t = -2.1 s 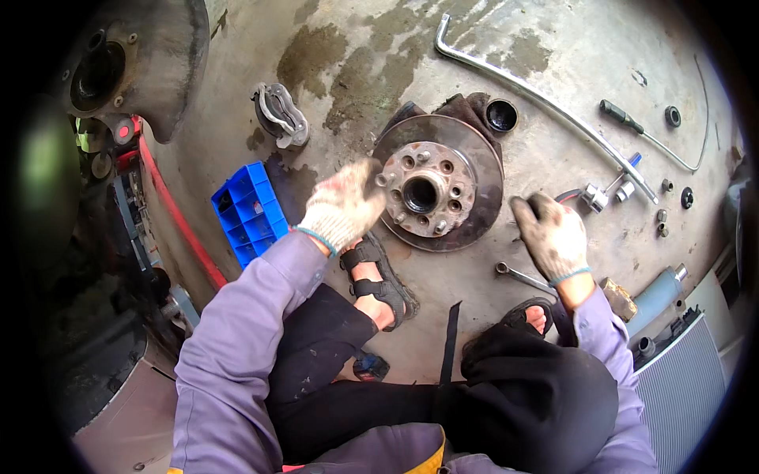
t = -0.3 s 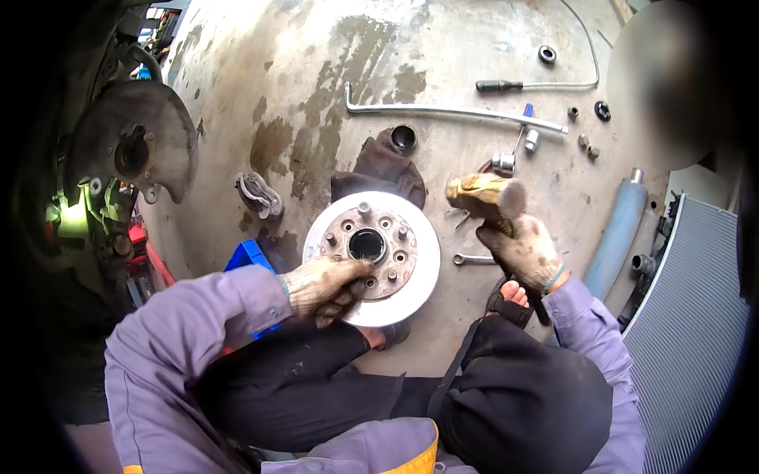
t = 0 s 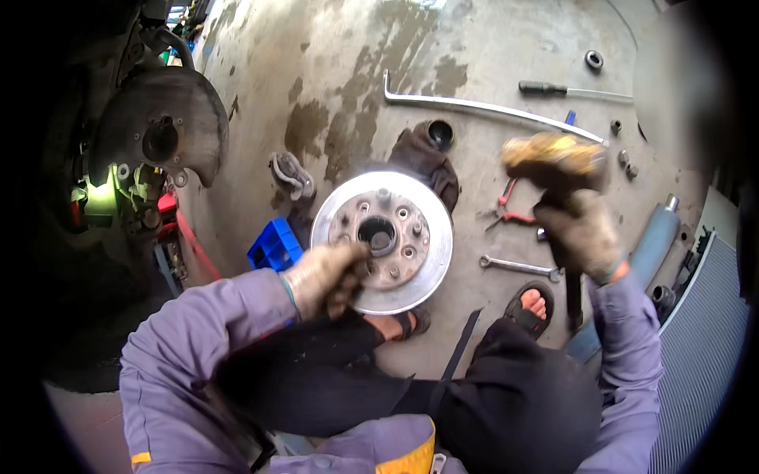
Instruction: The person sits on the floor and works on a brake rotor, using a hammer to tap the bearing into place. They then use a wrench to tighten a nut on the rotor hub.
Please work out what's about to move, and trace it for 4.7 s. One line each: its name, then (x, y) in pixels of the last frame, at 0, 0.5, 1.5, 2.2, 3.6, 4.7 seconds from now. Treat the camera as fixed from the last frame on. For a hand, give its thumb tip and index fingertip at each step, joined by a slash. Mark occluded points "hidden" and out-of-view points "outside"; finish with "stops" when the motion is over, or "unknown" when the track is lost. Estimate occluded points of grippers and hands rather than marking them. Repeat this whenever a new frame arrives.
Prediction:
brake rotor with wheel hub: (381, 241) (357, 255) (360, 260) (344, 287) (373, 234) (373, 270)
yellow-handled hammer: (557, 175) (499, 231) (464, 180) (412, 200) (501, 332) (436, 258)
steel lug nut: (383, 196) (394, 250) (398, 241) (381, 264) (386, 198) (397, 332)
left hand: (371, 283)/(362, 305) (346, 269)/(349, 278) (354, 289)/(354, 297) (338, 295)/(341, 288) (367, 247)/(380, 245) (374, 295)/(394, 282)
right hand: (519, 250)/(515, 231) (504, 258)/(507, 250) (466, 231)/(476, 232) (442, 235)/(445, 230) (487, 344)/(485, 333) (451, 305)/(460, 279)

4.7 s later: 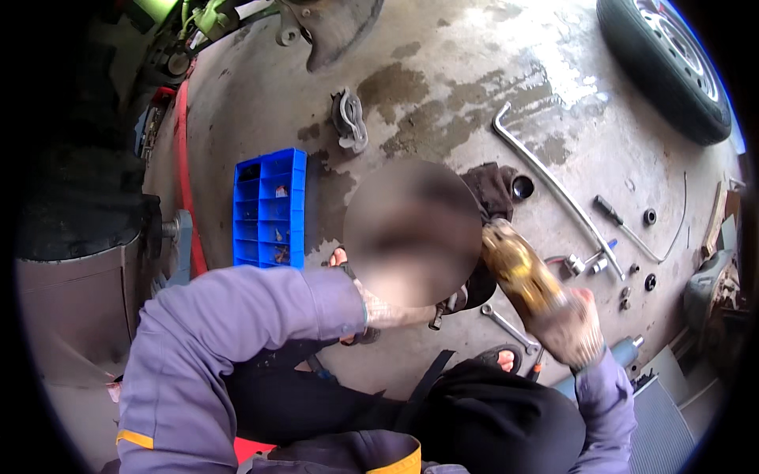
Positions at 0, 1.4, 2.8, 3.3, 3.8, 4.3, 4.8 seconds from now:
brake rotor with wheel hub: (429, 243) (421, 275) (434, 273) (459, 228) (428, 233) (439, 237) (475, 221)
yellow-handled hammer: (522, 275) (604, 339) (588, 347) stops
steel lug nut: (435, 322) hidden (395, 309) (421, 218) hidden hidden hidden
left hand: (437, 273)/(454, 270) (349, 251)/(352, 240) (420, 277)/(425, 242) (419, 236)/(452, 199) (408, 224)/(431, 188) (421, 221)/(444, 190) (462, 214)/(481, 196)
right hand: (519, 325)/(528, 305) (589, 356)/(585, 368) (476, 291)/(486, 298) (454, 294)/(474, 296) (430, 277)/(441, 282) (470, 232)/(475, 227) (496, 253)/(526, 230)

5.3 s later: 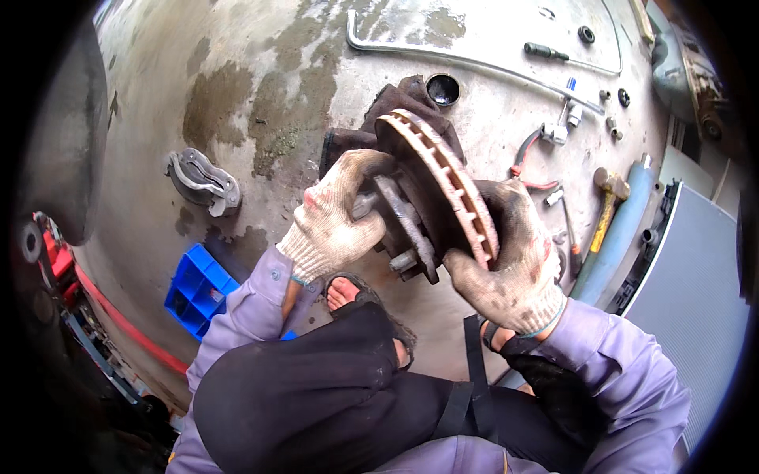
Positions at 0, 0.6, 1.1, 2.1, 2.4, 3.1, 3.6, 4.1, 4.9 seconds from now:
brake rotor with wheel hub: (432, 197) (412, 210) (420, 223) (474, 240) (469, 243) (453, 226) (452, 195) (513, 242) (436, 263)
steel lug nut: (403, 263) (351, 214) (364, 251) (437, 300) (435, 303) (425, 292) (449, 254) (486, 300) hidden
left hand: (379, 207)/(386, 158) (375, 205)/(373, 163) (373, 249)/(368, 190) (424, 279)/(459, 204) (419, 283)/(448, 206) (395, 266)/(435, 193) (412, 204)/(423, 139) (471, 293)/(500, 209) (383, 316)/(424, 290)
right hand: (465, 253)/(475, 188) (441, 289)/(450, 208) (497, 293)/(503, 251) (489, 272)/(497, 268) (479, 275)/(476, 279) (463, 279)/(472, 264) (591, 270)/(585, 267) (510, 295)/(507, 285) (546, 248)/(541, 247)

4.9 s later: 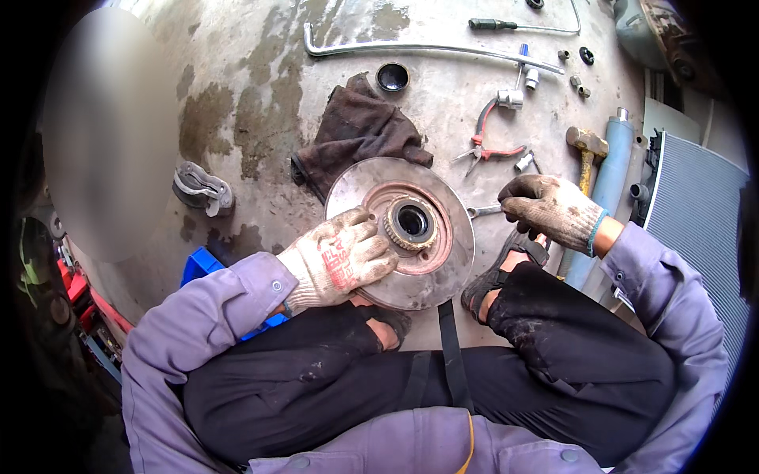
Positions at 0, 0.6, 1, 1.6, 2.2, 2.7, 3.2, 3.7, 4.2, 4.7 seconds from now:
brake rotor with wheel hub: (401, 232) (392, 229) (395, 225) (410, 198) (405, 167) (400, 168) (400, 159) (403, 146) (385, 186) (348, 195)
left hand: (359, 288)/(392, 259) (345, 282)/(377, 253) (346, 278)/(380, 249) (357, 213)/(375, 182) (359, 139)/(364, 112) (316, 157)/(302, 141) (346, 199)/(328, 169) (350, 177)/(349, 171) (365, 216)/(360, 218) (337, 230)/(338, 221)
right hand: (509, 205)/(509, 207) (520, 170)/(518, 171) (496, 166)/(488, 171) (496, 210)/(481, 190) (476, 205)/(473, 174) (473, 205)/(454, 169) (470, 209)/(460, 174) (468, 195)/(466, 174) (448, 238)/(438, 228) (585, 180)/(598, 165)

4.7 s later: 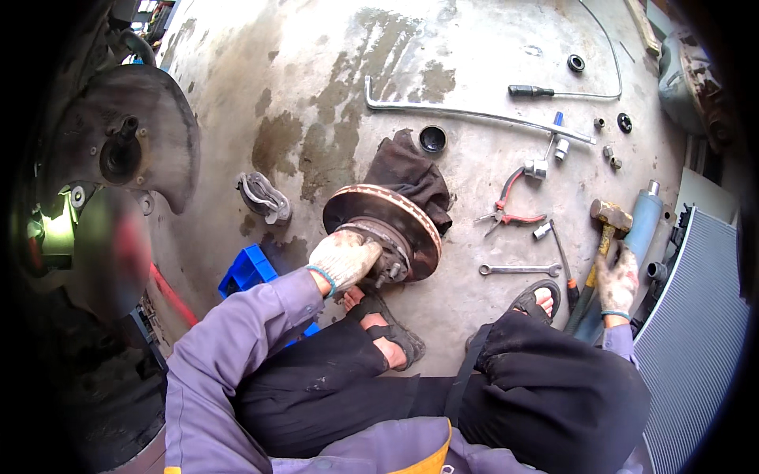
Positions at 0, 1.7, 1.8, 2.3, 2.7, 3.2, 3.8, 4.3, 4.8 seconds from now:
brake rotor with wheel hub: (383, 233) (388, 220) (394, 220) (391, 220) (397, 218) (388, 222) (394, 217) stops
combination wrench: (519, 270) (519, 270) (519, 270) (496, 245) (506, 227) (506, 262) (427, 233) (417, 228) (401, 199)
left hand: (368, 260)/(371, 252) (358, 254)/(360, 256) (361, 255)/(362, 258) (354, 245)/(361, 244) (357, 250)/(359, 242) (360, 250)/(358, 253) (358, 240)/(361, 229) (387, 207)/(387, 192) (391, 203)/(373, 199)
right hand: (606, 255)/(624, 240) (578, 235)/(595, 218) (525, 265)/(528, 247) (504, 255)/(505, 245) (529, 204)/(512, 212) (519, 244)/(509, 244) (462, 233)/(454, 236) (451, 228)/(451, 217) (428, 206)/(424, 193)

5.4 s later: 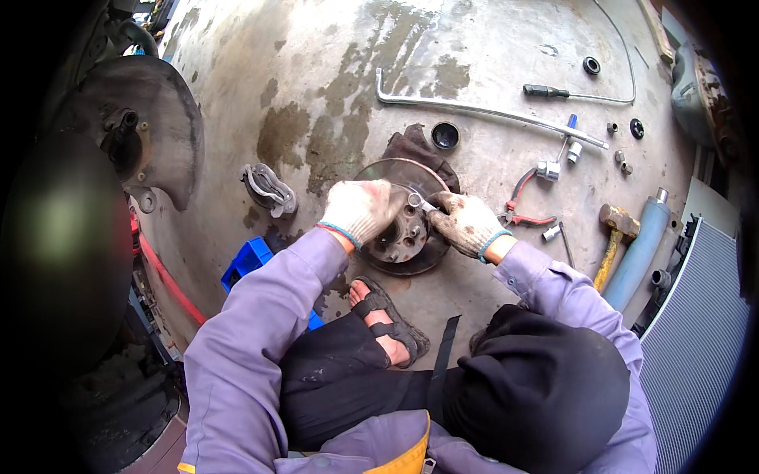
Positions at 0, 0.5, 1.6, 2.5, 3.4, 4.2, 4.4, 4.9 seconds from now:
combination wrench: (432, 210) (433, 220) (431, 231) (435, 251) (404, 248) (409, 196) stops
left hand: (388, 207)/(381, 191) (386, 196)/(375, 179) (386, 203)/(385, 187) (393, 204)/(386, 187) (360, 190)/(357, 175) (397, 197)/(388, 181) (400, 203)/(385, 190) (387, 213)/(387, 194)
right hand: (430, 213)/(433, 205) (431, 224)/(428, 222) (433, 230)/(426, 230) (434, 237)/(428, 241) (394, 222)/(393, 238) (422, 208)/(435, 214) (422, 208)/(434, 212) (415, 206)/(433, 209)

